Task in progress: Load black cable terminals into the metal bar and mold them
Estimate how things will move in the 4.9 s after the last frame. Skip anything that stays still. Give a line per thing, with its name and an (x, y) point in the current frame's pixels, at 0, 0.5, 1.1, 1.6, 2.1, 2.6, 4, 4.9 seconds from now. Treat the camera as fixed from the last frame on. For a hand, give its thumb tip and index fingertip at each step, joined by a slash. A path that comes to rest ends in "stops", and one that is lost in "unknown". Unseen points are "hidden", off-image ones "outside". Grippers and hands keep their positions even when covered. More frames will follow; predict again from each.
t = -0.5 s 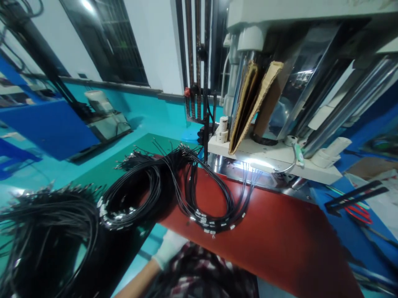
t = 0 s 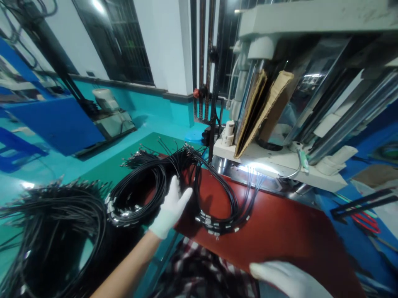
black cable bundle with metal terminals: (180, 182) (180, 176) (278, 196) (285, 272) (284, 282) (285, 280) (288, 281) (282, 287)
left hand: (189, 189)/(178, 178) (190, 182)/(190, 184) (207, 241)/(215, 222) (230, 205)/(234, 203) (261, 203)/(271, 207) (260, 191)/(268, 195) (261, 197)/(254, 212) (261, 202)/(256, 211)

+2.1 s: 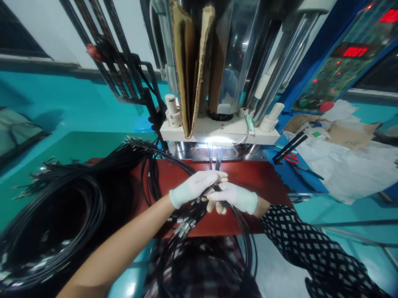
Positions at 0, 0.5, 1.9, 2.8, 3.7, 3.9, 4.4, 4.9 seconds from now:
left hand: (218, 175)/(228, 175) (217, 164)/(226, 165) (219, 170)/(217, 185) (220, 174)/(218, 183) (217, 173)/(217, 184) (218, 176)/(215, 184) (214, 171)/(212, 181) (215, 174)/(214, 184)
right hand: (207, 197)/(205, 203) (213, 186)/(211, 193) (217, 190)/(218, 199) (217, 187)/(214, 193) (215, 186)/(219, 195) (214, 189)/(219, 197) (224, 182)/(224, 188) (220, 182)/(218, 191)

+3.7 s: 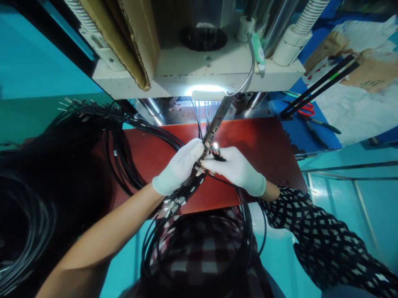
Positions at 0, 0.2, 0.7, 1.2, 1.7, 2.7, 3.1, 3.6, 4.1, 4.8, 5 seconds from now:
left hand: (205, 144)/(208, 158) (207, 148)/(204, 158) (200, 141)/(200, 155) (203, 144)/(203, 158) (204, 146)/(203, 158) (206, 148)/(203, 157) (204, 146)/(202, 159) (203, 146)/(207, 155) (205, 148)/(210, 155) (209, 154)/(211, 134) (208, 149)/(219, 141)
right hand: (204, 161)/(211, 172) (203, 163)/(211, 173) (217, 154)/(218, 162) (211, 156)/(209, 166) (210, 159)/(215, 166) (211, 155)/(212, 161) (221, 145)/(223, 153) (214, 158)/(210, 156) (214, 158)/(216, 167) (213, 153)/(213, 158) (216, 154)/(219, 160)

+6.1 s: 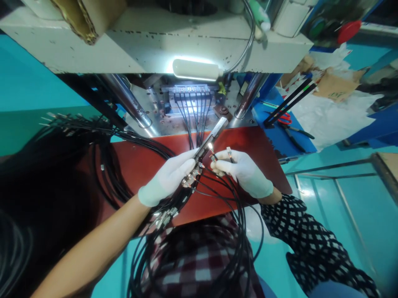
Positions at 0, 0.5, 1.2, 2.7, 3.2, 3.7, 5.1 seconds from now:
black cable bundle with metal terminals: (241, 232) (242, 234) (243, 232) (243, 229) (243, 223) (241, 226) (235, 250)
slotted metal bar: (203, 150) (205, 150) (201, 146) (204, 145) (202, 145) (203, 146) (150, 113)
left hand: (196, 162)/(204, 149) (196, 165)/(205, 149) (193, 159)/(200, 146) (194, 162)/(202, 145) (192, 160)/(201, 146) (195, 162)/(203, 146) (175, 138)/(194, 125)
right hand: (213, 164)/(211, 166) (208, 158)/(214, 167) (226, 144)/(224, 140) (241, 162)/(237, 160) (214, 149)/(217, 157) (215, 149)/(218, 156) (251, 126)/(224, 133)

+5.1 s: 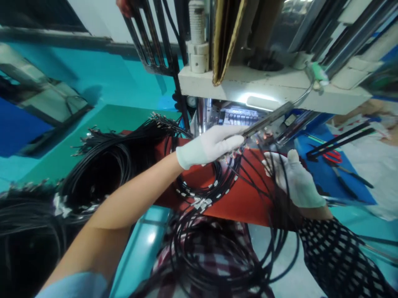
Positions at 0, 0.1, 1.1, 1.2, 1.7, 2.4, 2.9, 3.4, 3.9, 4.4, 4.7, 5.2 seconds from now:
black cable bundle with metal terminals: (274, 232) (271, 230) (268, 208) (271, 212) (268, 229) (268, 229) (268, 229) (268, 229) (268, 229) (279, 221) (282, 216) (280, 217)
slotted metal bar: (258, 127) (255, 151) (264, 165) (263, 164) (262, 159) (262, 159) (262, 159) (262, 159) (269, 157) (269, 151) stops
single black cable: hidden hidden hidden hidden (174, 153) (196, 166) outside outside (311, 265) (306, 240) (303, 233) (303, 229)
left hand: (248, 142)/(253, 139) (253, 160)/(255, 157) (246, 153)/(236, 152) (247, 150)/(237, 149) (162, 156)/(169, 156) (182, 221)/(193, 210) (204, 294)/outside (200, 264)/(205, 263) (268, 161)/(265, 157) (275, 151)/(271, 153) (279, 148)/(280, 149) (275, 152)/(276, 148)
right hand: (294, 153)/(264, 153) (296, 157)/(290, 146) (286, 168)/(277, 165) (284, 166)/(276, 163) (276, 158)/(270, 152) (247, 188)/(226, 160) outside/(317, 206) outside (286, 174)/(278, 172) (286, 159)/(286, 166) (281, 156)/(279, 160) (282, 155)/(283, 162)

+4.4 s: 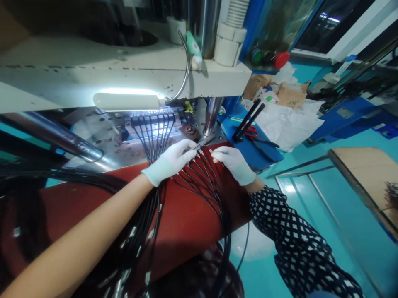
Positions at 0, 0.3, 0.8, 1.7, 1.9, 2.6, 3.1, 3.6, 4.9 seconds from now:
black cable bundle with metal terminals: (146, 217) (146, 217) (146, 217) (146, 217) (146, 217) (146, 217) (146, 217) (146, 217) (146, 202)
black cable bundle with metal terminals: (225, 223) (224, 218) (224, 219) (225, 214) (225, 216) (224, 214) (225, 216) (225, 218) (206, 207)
slotted metal bar: (194, 150) (194, 151) (192, 151) (194, 150) (195, 150) (192, 152) (190, 153) (190, 156) (163, 173)
single black cable: (247, 240) (243, 233) (242, 230) (243, 231) (243, 233) (242, 234) (239, 240) (240, 245) hidden
left hand: (198, 150)/(198, 151) (197, 148)/(204, 144) (197, 151)/(201, 142) (196, 150)/(203, 144) (198, 151)/(202, 144) (197, 152)/(200, 145) (194, 152)/(200, 146) (192, 153)/(199, 148) (160, 135)/(163, 145)
right hand: (213, 153)/(215, 160) (208, 150)/(208, 156) (209, 149)/(211, 157) (208, 150)/(211, 157) (208, 149)/(210, 157) (208, 153)/(210, 158) (195, 165)/(199, 163) (191, 168)/(195, 170) unknown

